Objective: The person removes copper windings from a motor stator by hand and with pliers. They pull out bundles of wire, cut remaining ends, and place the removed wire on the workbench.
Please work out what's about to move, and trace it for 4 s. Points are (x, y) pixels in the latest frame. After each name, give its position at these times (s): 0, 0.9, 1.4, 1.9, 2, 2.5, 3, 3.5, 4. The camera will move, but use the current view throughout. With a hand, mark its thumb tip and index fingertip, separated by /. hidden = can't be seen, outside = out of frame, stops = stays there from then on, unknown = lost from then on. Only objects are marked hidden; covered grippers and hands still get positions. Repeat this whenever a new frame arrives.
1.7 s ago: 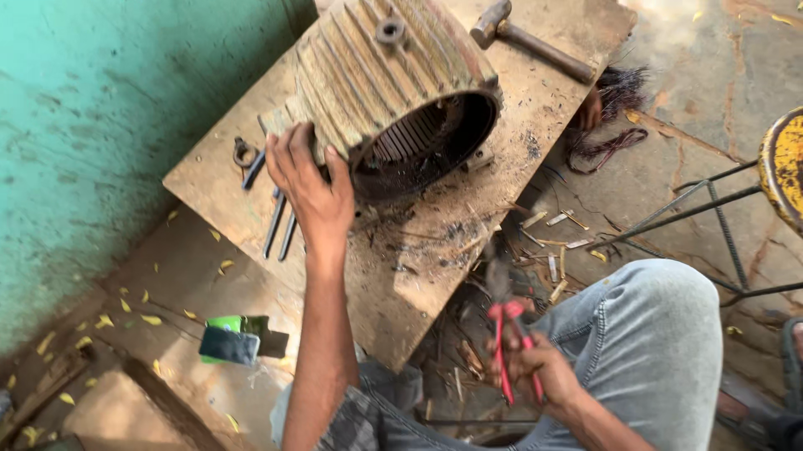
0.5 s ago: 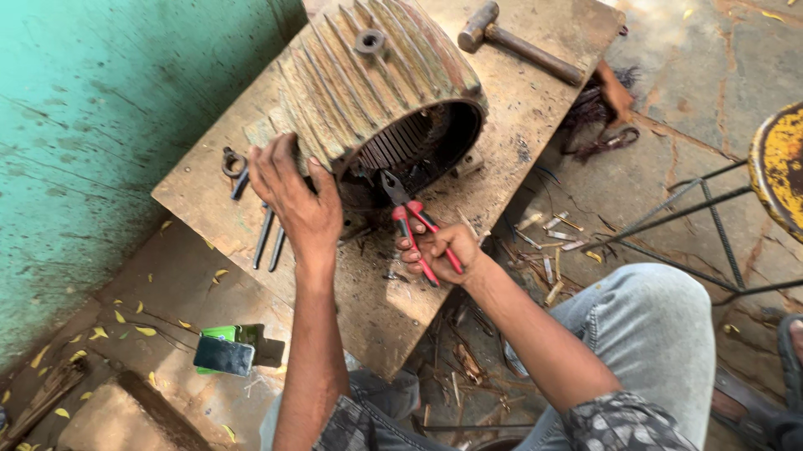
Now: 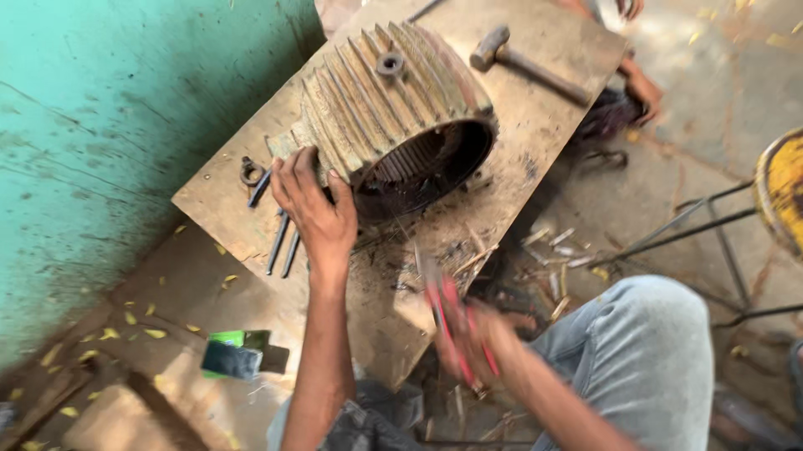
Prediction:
red-handled pliers: (440, 291) (414, 219) (421, 226) (537, 299) (552, 281) (408, 240) (404, 223) (401, 222) (545, 278)
right hand: (460, 320)/(449, 297) (453, 257)/(411, 232) (439, 270)/(424, 245) (538, 369)/(521, 317) (541, 348)/(524, 293) (431, 298)/(418, 257) (419, 283)/(416, 240) (416, 277)/(419, 255) (526, 328)/(530, 279)

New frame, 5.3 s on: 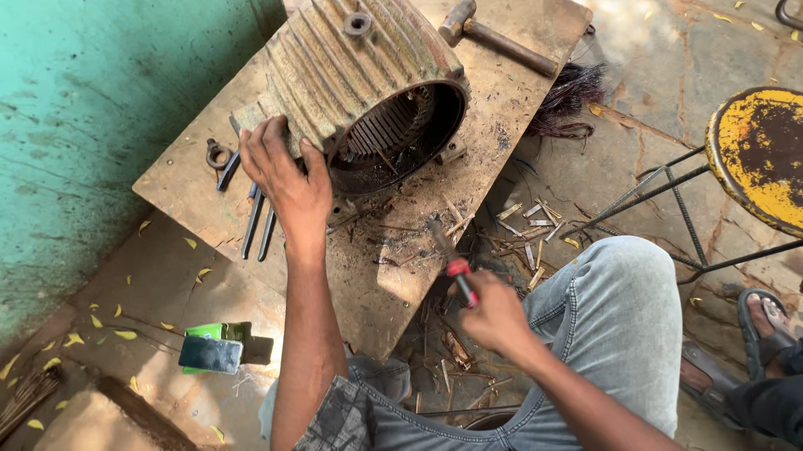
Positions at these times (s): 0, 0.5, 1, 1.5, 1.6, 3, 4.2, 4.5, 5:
red-handled pliers: (457, 267) (396, 212) (373, 199) (375, 201) (389, 214) (436, 245) (478, 166) (520, 202) (499, 202)
left hand: (306, 147)/(281, 122) (305, 148)/(280, 123) (310, 148)/(288, 120) (310, 148)/(289, 119) (310, 147)/(289, 119) (308, 148)/(278, 123) (482, 193)/(481, 197) (351, 191)/(360, 194) (310, 194)/(320, 189)
right hand: (472, 314)/(454, 287) (416, 263)/(390, 229) (418, 241)/(376, 206) (412, 247)/(403, 232) (419, 265)/(407, 249) (439, 280)/(431, 268) (493, 216)/(486, 211) (517, 243)/(505, 228) (503, 247)/(488, 229)

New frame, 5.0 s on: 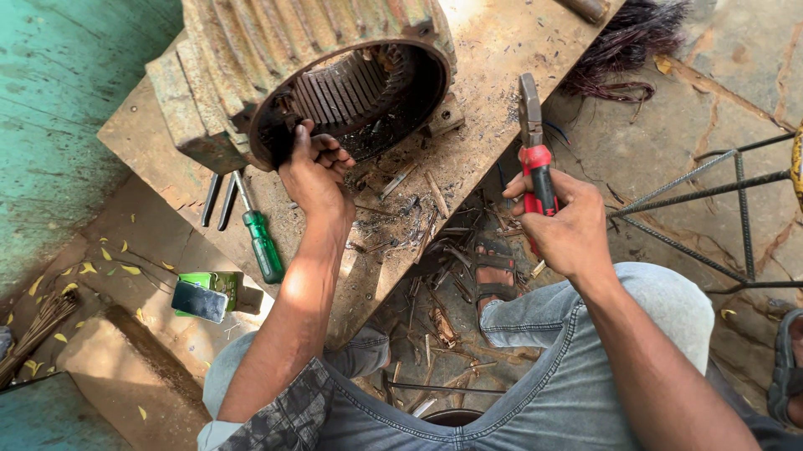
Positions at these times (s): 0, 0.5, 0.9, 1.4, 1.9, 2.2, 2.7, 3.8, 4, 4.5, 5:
red-handled pliers: (534, 157) (535, 152) (523, 153) (525, 154) (519, 156) (517, 160) (505, 163) stops
pale insulation paper strip: hidden hidden hidden hidden (304, 130) (385, 170) hidden hidden hidden hidden hidden
thin brown slot wedge stick: hidden hidden hidden hidden hidden hidden hidden hidden hidden (270, 124) (297, 139)
left hand: (300, 130)/(315, 123) (346, 173)/(372, 182) (299, 151)/(329, 142) (318, 158)/(359, 165) (307, 142)/(334, 153) (369, 199)/(400, 215) (299, 112)/(323, 111) (310, 120)/(344, 130) (308, 99)/(339, 102) (326, 123)/(350, 142) (344, 138)/(364, 164)
right hand: (531, 215)/(516, 190) (533, 209)/(517, 190) (523, 208)/(509, 192) (524, 211)/(507, 194) (523, 213)/(506, 196) (521, 213)/(505, 197) (509, 216)/(496, 200) stops

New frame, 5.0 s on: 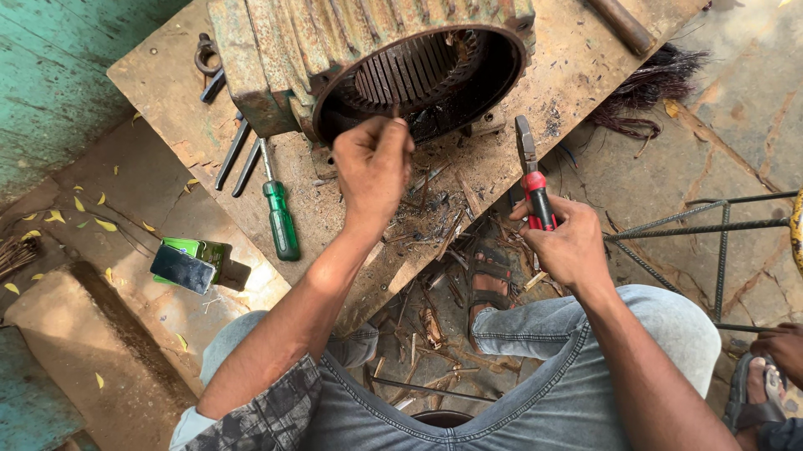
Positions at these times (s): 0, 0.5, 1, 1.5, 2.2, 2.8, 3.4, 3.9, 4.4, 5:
red-handled pliers: (533, 182) (530, 184) (528, 183) (526, 186) (480, 133) (502, 116) (505, 138) (514, 92) (516, 83) (521, 82)
thin brown slot wedge stick: (397, 109) (368, 91) (390, 110) (439, 123) stops
left hand: (396, 121)/(408, 153) (373, 106)/(390, 137) (394, 129)/(403, 156) (359, 78)/(379, 74) (387, 126)/(362, 97) (392, 82)/(333, 10) (397, 78)/(327, 4) stops
right hand: (528, 234)/(519, 218) (530, 237)/(518, 220) (530, 236)/(516, 219) (527, 237)/(514, 221) (534, 210)/(469, 159) (526, 206)/(524, 174) (544, 224)/(485, 168) (579, 172)/(502, 127) (587, 144)/(511, 114) (591, 145)/(525, 105)

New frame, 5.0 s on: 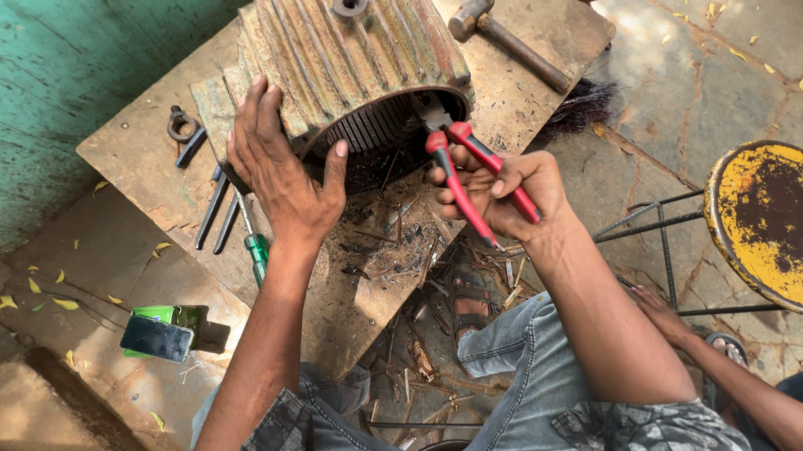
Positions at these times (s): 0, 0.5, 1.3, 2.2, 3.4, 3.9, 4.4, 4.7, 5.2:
red-handled pliers: (448, 137) (439, 140) (473, 258) (456, 144) (478, 181) (464, 150) (462, 144) (460, 153) (514, 273)
left hand: (346, 143)/(275, 91) (345, 142)/(273, 92) (330, 144)/(274, 90) (335, 140)/(280, 87) (332, 137)/(280, 85) (338, 133)/(287, 81) (336, 132)/(285, 81) (338, 137)/(287, 82) (330, 138)/(278, 82)
right hand: (513, 181)/(455, 154) (497, 194)/(449, 162) (499, 325)/(463, 270) (509, 199)/(465, 170) (505, 243)/(479, 204) (482, 205)/(476, 176) (473, 207)/(477, 168) (468, 219)/(468, 182) (512, 324)/(494, 287)

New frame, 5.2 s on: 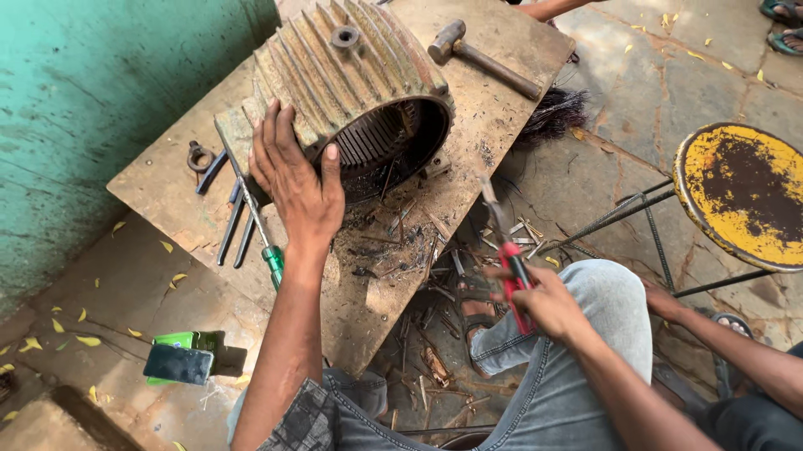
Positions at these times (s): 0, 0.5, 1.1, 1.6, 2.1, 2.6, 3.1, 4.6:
red-handled pliers: (509, 252) (430, 164) (453, 227) (440, 144) (439, 146) (438, 146) (436, 147) (443, 149)
right hand: (515, 298)/(494, 268) (463, 210)/(423, 186) (466, 274)/(444, 254) (488, 180)/(433, 162) (494, 182)/(444, 168) (486, 179)/(440, 165) (467, 198)/(453, 174) (464, 187)/(439, 173)

